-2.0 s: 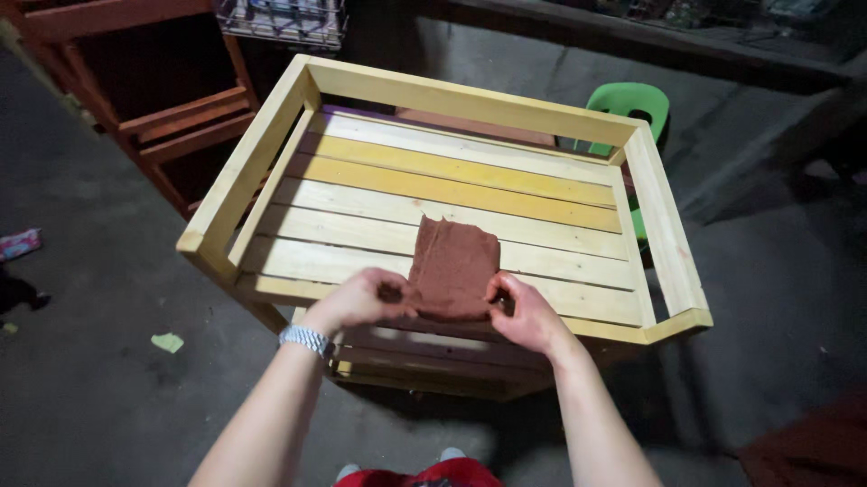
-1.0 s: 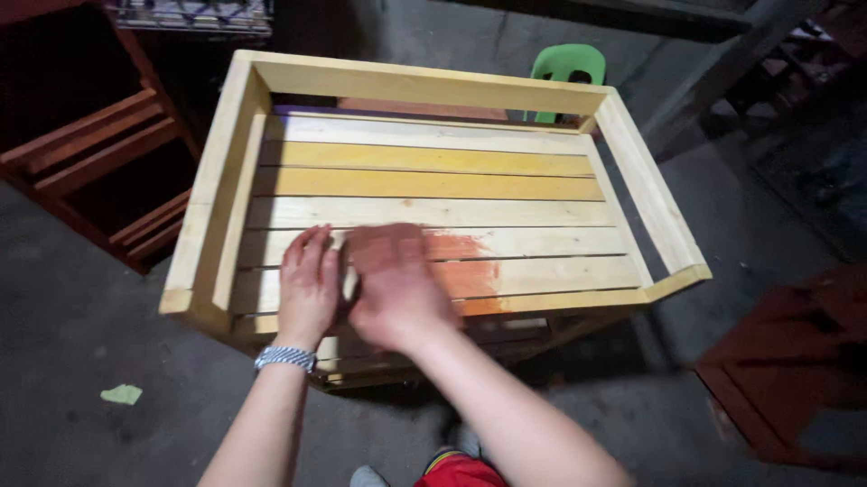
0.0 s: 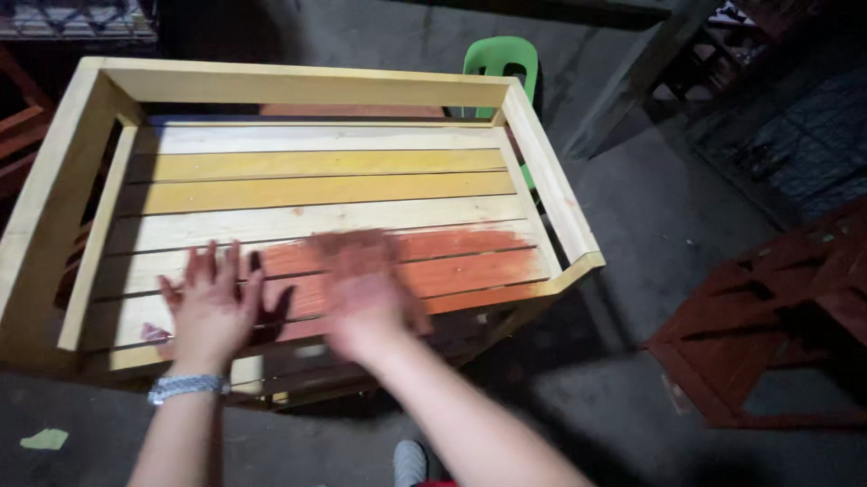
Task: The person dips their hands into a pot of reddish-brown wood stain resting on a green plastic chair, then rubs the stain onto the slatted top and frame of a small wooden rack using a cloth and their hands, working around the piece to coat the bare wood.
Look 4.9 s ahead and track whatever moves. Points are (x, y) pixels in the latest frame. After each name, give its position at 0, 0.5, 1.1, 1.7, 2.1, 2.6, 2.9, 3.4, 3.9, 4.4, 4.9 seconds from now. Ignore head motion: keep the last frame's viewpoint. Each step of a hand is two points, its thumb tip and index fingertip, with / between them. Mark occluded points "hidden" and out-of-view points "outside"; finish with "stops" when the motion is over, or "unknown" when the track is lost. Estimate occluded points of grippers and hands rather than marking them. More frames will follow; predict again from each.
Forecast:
reddish-brown stained cloth: (363, 273) (516, 255) (388, 272) (443, 277) (522, 270) (515, 290) (526, 299) (515, 271) (526, 256) (512, 258) (533, 265)
left hand: (261, 275)/(234, 241) (309, 280)/(277, 243) (304, 282)/(278, 246) (382, 277)/(361, 231) (401, 315)/(389, 244) (405, 339)/(391, 248) (408, 337)/(392, 246) (406, 337)/(391, 248) (404, 343)/(397, 255) stops
right hand: (357, 300)/(356, 244) (497, 250)/(517, 215) (390, 290)/(392, 263) (414, 299)/(435, 259) (513, 274)/(539, 244) (506, 312)/(512, 297) (521, 318)/(532, 280) (502, 291)/(521, 241) (516, 260)/(534, 231) (482, 274)/(503, 245) (532, 251)/(550, 243)

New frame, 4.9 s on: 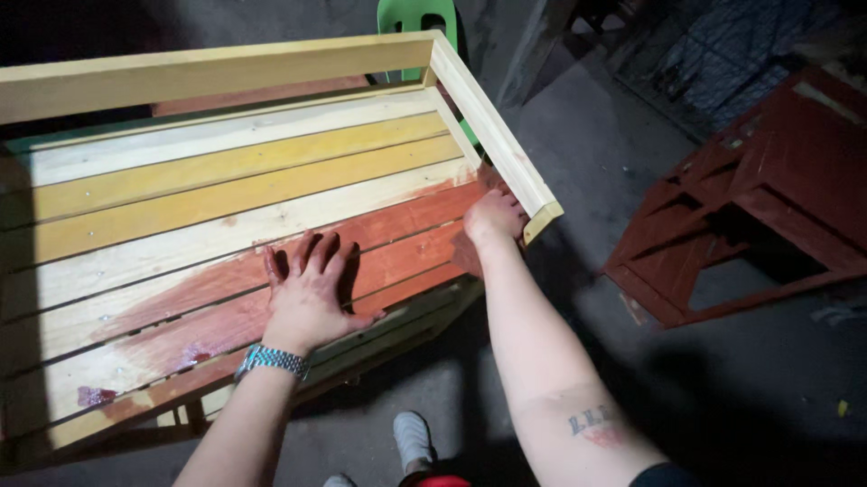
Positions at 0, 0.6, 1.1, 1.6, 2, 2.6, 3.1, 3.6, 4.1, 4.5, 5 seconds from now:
reddish-brown stained cloth: (486, 219) (497, 221) (476, 232) (473, 212) (483, 222) (382, 267) (474, 219) (365, 259) (474, 246) (479, 278) (461, 302)
left hand: (380, 322)/(351, 240) (383, 320)/(352, 243) (381, 318)/(348, 239) (371, 322)/(341, 247) (375, 319)/(346, 243) (346, 284)/(307, 224) (331, 272)/(300, 223) (322, 268)/(295, 220) (328, 268)/(300, 222) (328, 266)/(301, 222) (439, 278)/(426, 259)
right hand: (483, 206)/(500, 195) (486, 210)/(505, 184) (462, 243)/(473, 209) (470, 205)/(482, 176) (468, 218)/(478, 195) (314, 280)/(308, 237) (467, 204)/(477, 173) (358, 288)/(353, 239) (466, 276)/(477, 221) (484, 282)/(482, 247) (487, 287)/(464, 257)

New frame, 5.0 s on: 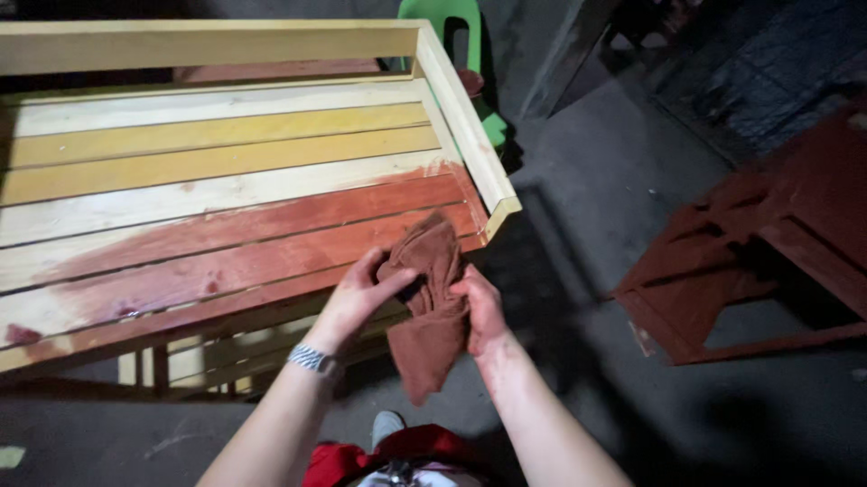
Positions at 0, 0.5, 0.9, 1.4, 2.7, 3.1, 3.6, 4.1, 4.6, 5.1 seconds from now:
reddish-brown stained cloth: (428, 300) (427, 322) (432, 297) (464, 274) (456, 266) (402, 270) (382, 238) (382, 238) (198, 285) (431, 222)
left hand: (406, 272)/(398, 252) (420, 285)/(424, 275) (431, 247)/(427, 245) (459, 238)/(460, 228) (455, 265)/(461, 249) (372, 260)/(372, 230) (321, 228)/(308, 206) (114, 320)/(105, 317) (85, 300)/(80, 297) (63, 279)/(62, 274)
right hand: (455, 287)/(437, 255) (439, 287)/(428, 266) (445, 308)/(430, 299) (471, 285)/(484, 251) (464, 251)/(440, 247) (436, 299)/(427, 269) (404, 203)/(409, 173) (349, 252)/(379, 196) (163, 343)/(142, 271) (418, 230)/(433, 226)

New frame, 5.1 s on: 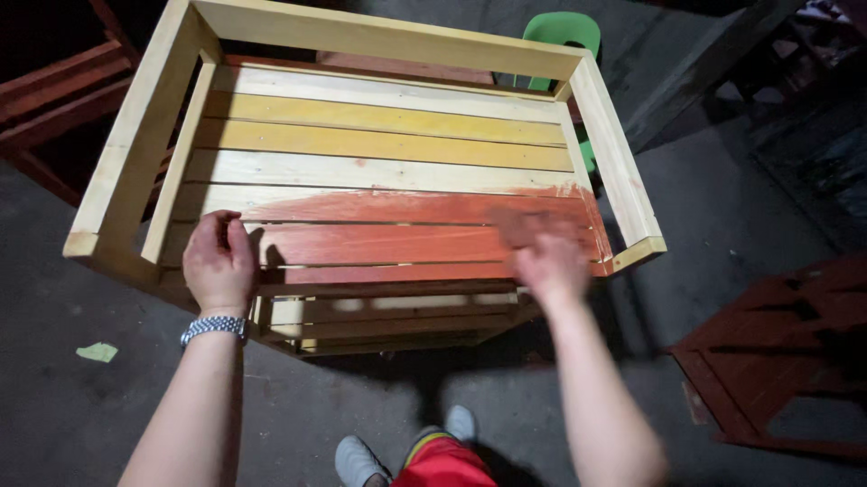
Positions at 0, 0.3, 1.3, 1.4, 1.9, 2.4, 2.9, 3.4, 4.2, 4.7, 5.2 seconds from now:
reddish-brown stained cloth: (536, 241) (519, 238) (538, 217) (479, 216) (458, 215) (423, 210) (292, 200) (388, 209) (282, 212) (289, 209) (271, 203)
left hand: (236, 221)/(233, 217) (244, 222)/(240, 222) (247, 226)/(236, 218) (248, 227)/(237, 218) (259, 223)/(248, 214) (229, 251)/(229, 235) (209, 259)/(181, 232) (229, 256)/(209, 246) (228, 254)/(207, 239) (225, 259)/(211, 241) (232, 253)/(217, 240)
right hand: (524, 245)/(536, 244) (483, 248)/(504, 249) (512, 226)/(531, 187) (457, 236)/(464, 206) (455, 237)/(460, 223) (387, 210)/(409, 182) (273, 227)/(282, 206) (366, 223)/(373, 196) (266, 233)/(264, 216) (267, 237)/(266, 220) (268, 205)/(260, 172)

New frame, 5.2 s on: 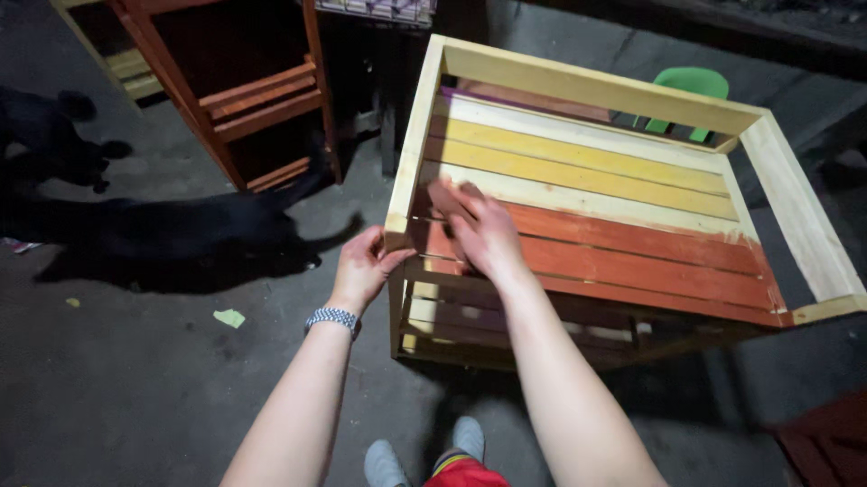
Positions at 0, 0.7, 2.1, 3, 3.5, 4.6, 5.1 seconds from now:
reddish-brown stained cloth: (455, 216) (458, 230) (438, 278) (446, 272) (558, 291) (630, 306) (533, 250)
left hand: (411, 254)/(398, 241) (415, 247)/(401, 237) (414, 248)/(400, 237) (408, 249)/(396, 238) (405, 250)/(394, 241) (377, 240)/(366, 234) (366, 238)/(352, 232)
right hand: (454, 217)/(451, 188) (434, 242)/(430, 221) (406, 291)/(418, 263) (424, 280)/(427, 240) (543, 306)/(551, 271) (615, 321)/(620, 283) (521, 267)/(541, 218)

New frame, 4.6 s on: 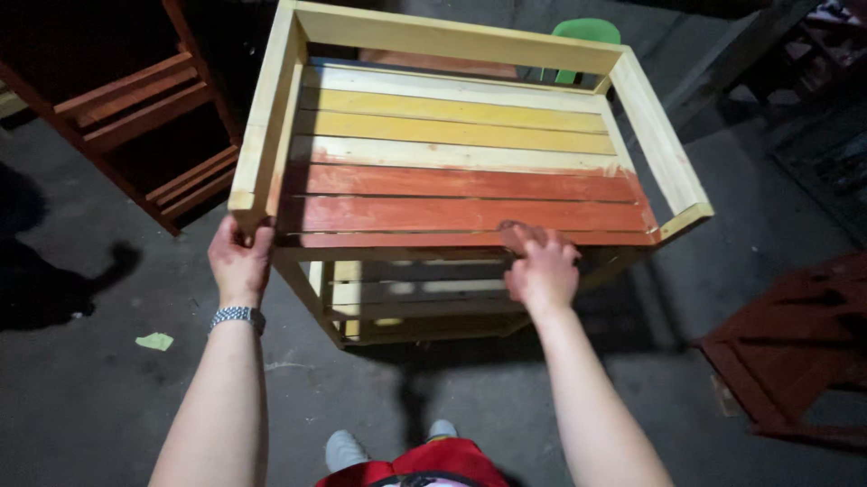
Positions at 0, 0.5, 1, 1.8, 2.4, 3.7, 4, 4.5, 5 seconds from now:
reddish-brown stained cloth: (534, 249) (436, 211) (391, 214) (358, 220) (536, 220) (350, 216) (447, 213) (500, 222) (496, 209)
left hand: (271, 224)/(259, 220) (261, 224)/(245, 221) (282, 230)/(269, 222) (262, 236)/(253, 233) (380, 275)/(380, 275) (366, 285)/(388, 295) (387, 247)/(399, 251) (451, 212)/(448, 203) (439, 224)/(433, 218)
right hand: (523, 266)/(523, 230) (426, 229)/(439, 178) (373, 225)/(392, 186) (350, 235)/(355, 196) (530, 225)/(545, 198) (361, 223)/(370, 209) (498, 189)/(443, 182) (527, 217)/(518, 190) (511, 198)/(523, 174)

